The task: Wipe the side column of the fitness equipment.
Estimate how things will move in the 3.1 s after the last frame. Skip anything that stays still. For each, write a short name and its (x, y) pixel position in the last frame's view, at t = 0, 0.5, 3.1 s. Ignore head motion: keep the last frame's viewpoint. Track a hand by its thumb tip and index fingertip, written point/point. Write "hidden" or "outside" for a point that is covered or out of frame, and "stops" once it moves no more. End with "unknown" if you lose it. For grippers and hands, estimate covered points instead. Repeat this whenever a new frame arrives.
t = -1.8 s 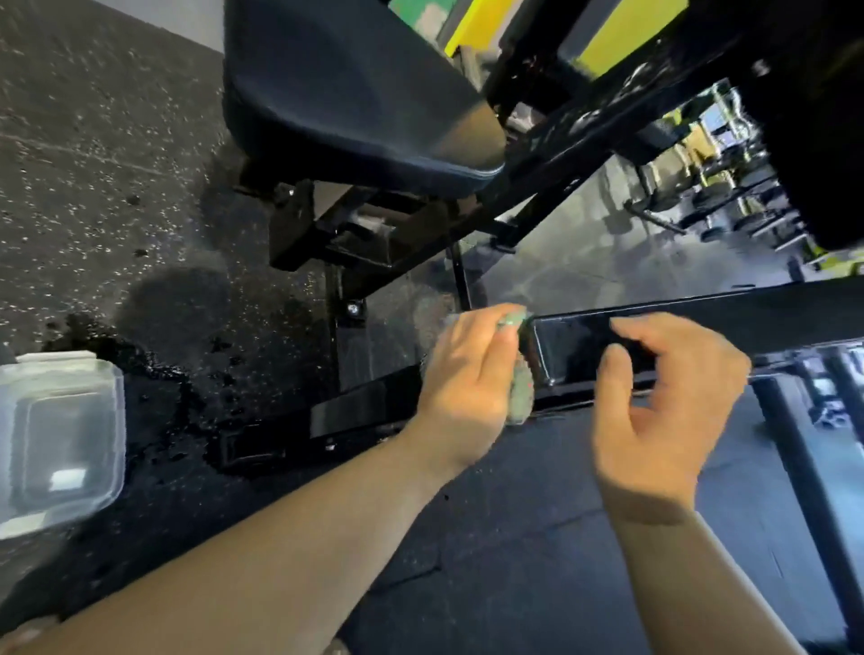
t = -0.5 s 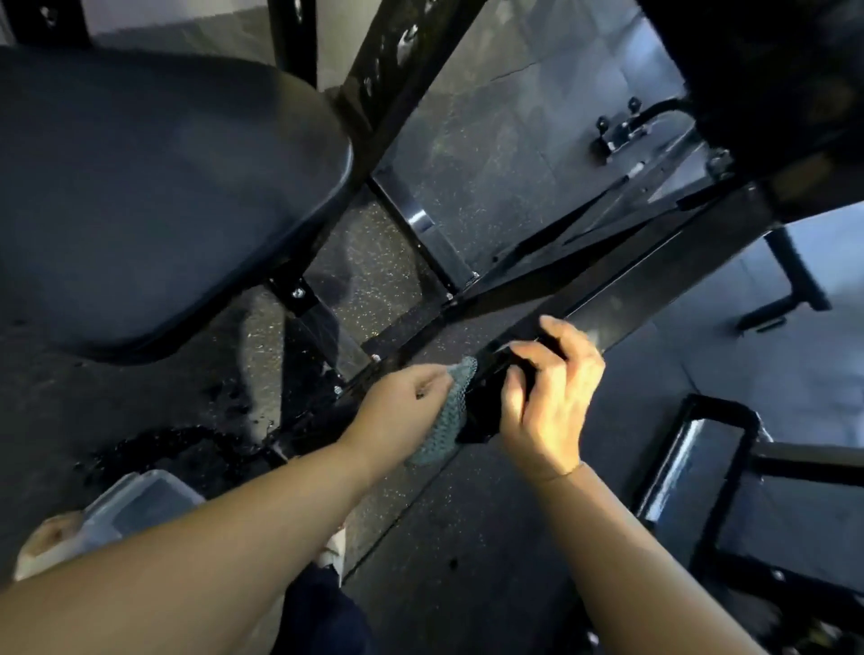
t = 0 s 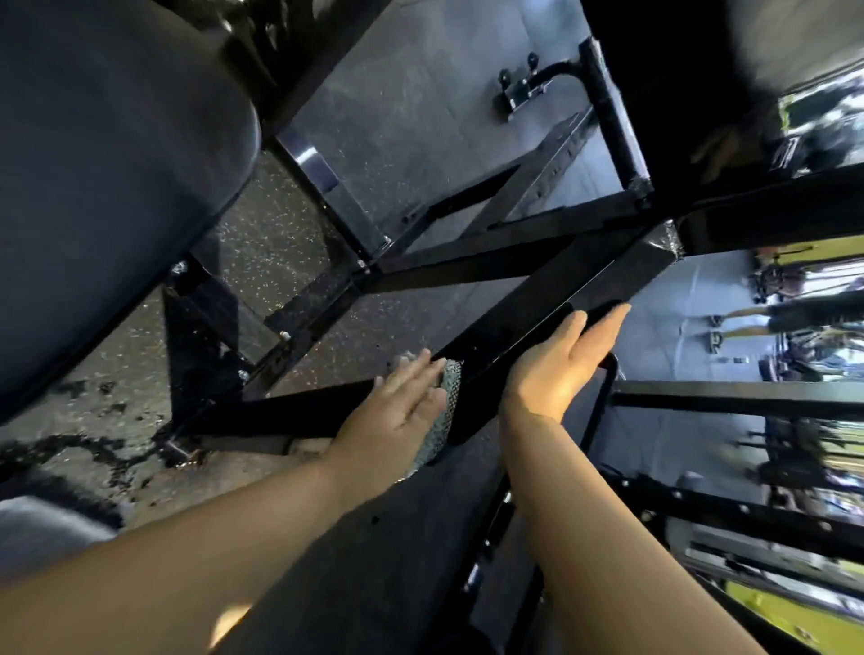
green cleaning rag: (436, 411) (407, 427) (437, 362)
left hand: (443, 387)/(451, 350) (422, 406)/(441, 367) (448, 351)/(456, 327)

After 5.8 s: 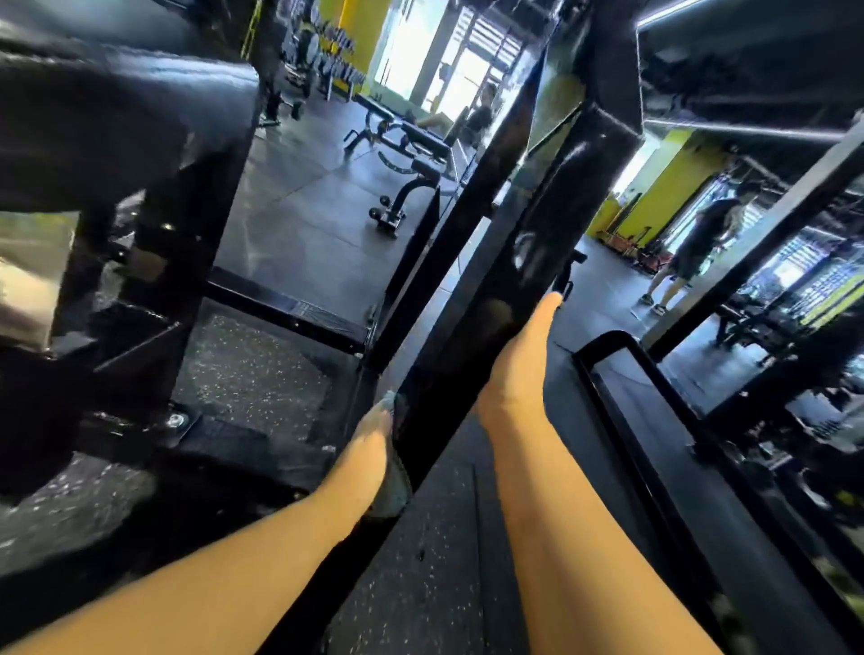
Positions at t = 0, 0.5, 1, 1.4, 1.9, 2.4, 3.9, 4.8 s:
green cleaning rag: (391, 466) (372, 500) (361, 512) (332, 569) (313, 617) (306, 641) (462, 287) (314, 582)
left hand: (399, 386)/(405, 387) (368, 452)/(376, 433) (364, 482)/(370, 452) (334, 537)/(341, 522) (251, 585)/(267, 588) (299, 574)/(306, 570) (505, 336)/(498, 273) (280, 606)/(289, 560)

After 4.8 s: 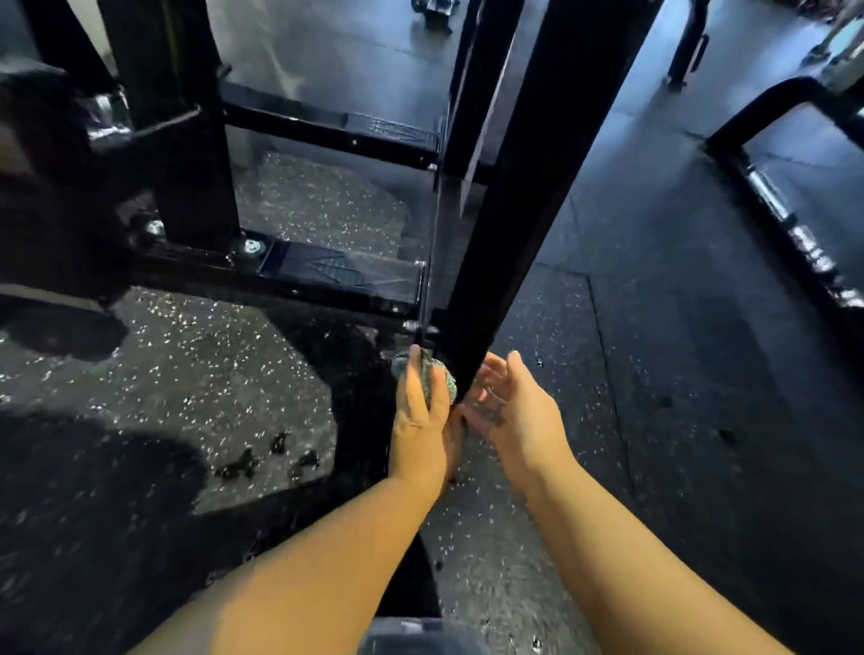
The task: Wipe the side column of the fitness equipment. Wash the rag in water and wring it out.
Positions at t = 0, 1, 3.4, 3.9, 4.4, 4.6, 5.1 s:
green cleaning rag: (429, 382) (307, 586) hidden (381, 630) (392, 610) (378, 632) (382, 610)
clear plastic tub: (419, 640) outside (392, 607) stops
left hand: (401, 406)/(399, 363) (317, 535)/(292, 488) unknown
right hand: (505, 353)/(472, 355) (390, 628)/(384, 652) (343, 574)/(357, 582) (413, 594)/(405, 586) (408, 542)/(423, 554) (412, 576)/(409, 574) (404, 561)/(421, 545)

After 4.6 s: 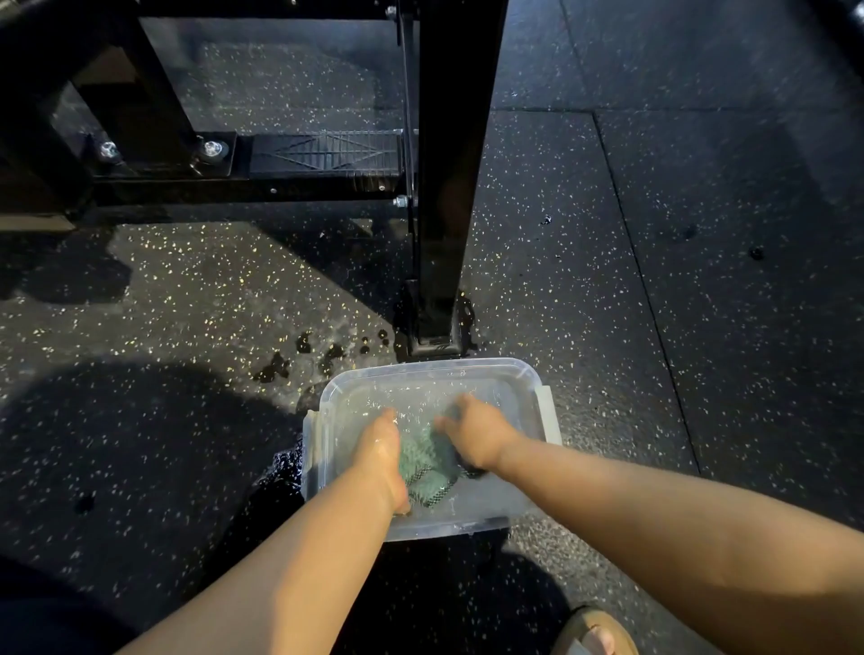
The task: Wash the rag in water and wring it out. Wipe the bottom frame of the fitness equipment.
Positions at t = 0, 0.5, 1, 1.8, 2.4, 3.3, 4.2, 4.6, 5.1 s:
green cleaning rag: (427, 466) (426, 449) (451, 448) (418, 372) (407, 416) hidden (394, 371) (316, 272) (271, 294)
left hand: (396, 411)/(412, 439) (405, 402)/(409, 418) (429, 428)/(426, 421) (447, 405)/(415, 342) (430, 443)/(437, 425) (399, 435)/(401, 427) (392, 353)/(386, 344) (296, 283)/(252, 252) (246, 262)/(211, 281)
right hand: (447, 420)/(446, 420) (438, 408)/(452, 395) (463, 468)/(433, 393) (414, 377)/(401, 367) (438, 435)/(387, 372) (421, 464)/(419, 469) (445, 421)/(407, 343) (375, 233)/(439, 257) (346, 274)/(376, 255)

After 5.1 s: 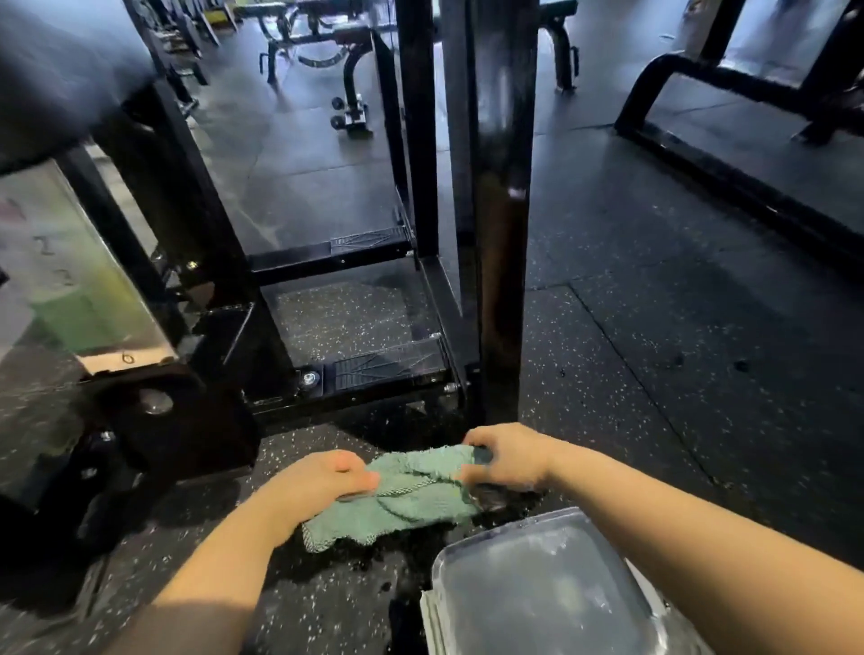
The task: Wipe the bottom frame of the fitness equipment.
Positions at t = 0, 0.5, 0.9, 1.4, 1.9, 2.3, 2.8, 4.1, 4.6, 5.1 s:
green cleaning rag: (401, 496) (351, 416) (369, 429) (410, 402) (399, 348) (412, 343) (417, 339) (329, 351) (402, 334) (374, 342)
left hand: (386, 477)/(366, 496) (357, 404)/(370, 414) (376, 401)/(372, 401) (363, 383)/(362, 379) (346, 385)/(345, 369) (348, 388)/(342, 364) (343, 384)/(344, 364) (320, 413)/(324, 393) (346, 387)/(343, 367) (340, 400)/(338, 376)
right hand: (450, 471)/(459, 448) (342, 441)/(334, 438) (361, 410)/(367, 398) (407, 395)/(414, 374) (389, 357)/(396, 338) (421, 360)/(408, 350) (423, 348)/(408, 339) (339, 357)/(320, 342) (393, 353)/(397, 330) (378, 353)/(368, 333)

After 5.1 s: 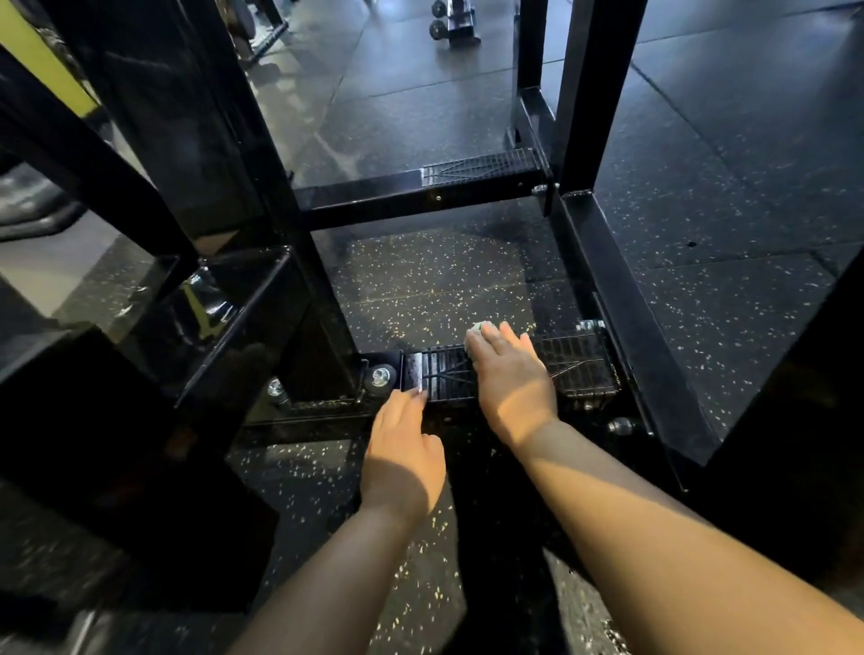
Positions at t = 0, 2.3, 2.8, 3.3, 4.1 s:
green cleaning rag: (479, 330) (230, 275) hidden hidden (149, 497)
left hand: (420, 424)/(419, 380) (172, 537)/(200, 425) unknown
right hand: (487, 349)/(470, 313) (219, 270)/(229, 218) unknown

